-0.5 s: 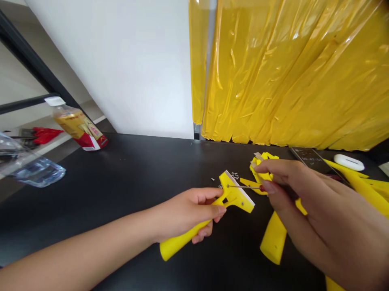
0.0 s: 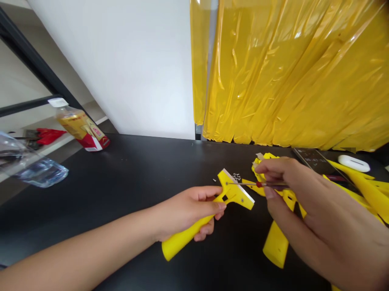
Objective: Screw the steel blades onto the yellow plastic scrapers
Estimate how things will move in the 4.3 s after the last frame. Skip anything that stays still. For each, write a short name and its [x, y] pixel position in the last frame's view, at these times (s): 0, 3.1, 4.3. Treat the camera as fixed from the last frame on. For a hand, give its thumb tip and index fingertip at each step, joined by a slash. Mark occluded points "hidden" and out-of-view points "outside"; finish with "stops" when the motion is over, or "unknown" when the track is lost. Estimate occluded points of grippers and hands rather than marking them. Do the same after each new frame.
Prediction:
yellow plastic scraper: [213, 210] [213, 186] [216, 188]
small red-handled screwdriver: [263, 184] [346, 178] hidden
left hand: [230, 209]/[226, 210] [220, 193]/[227, 183] [208, 194]/[221, 174]

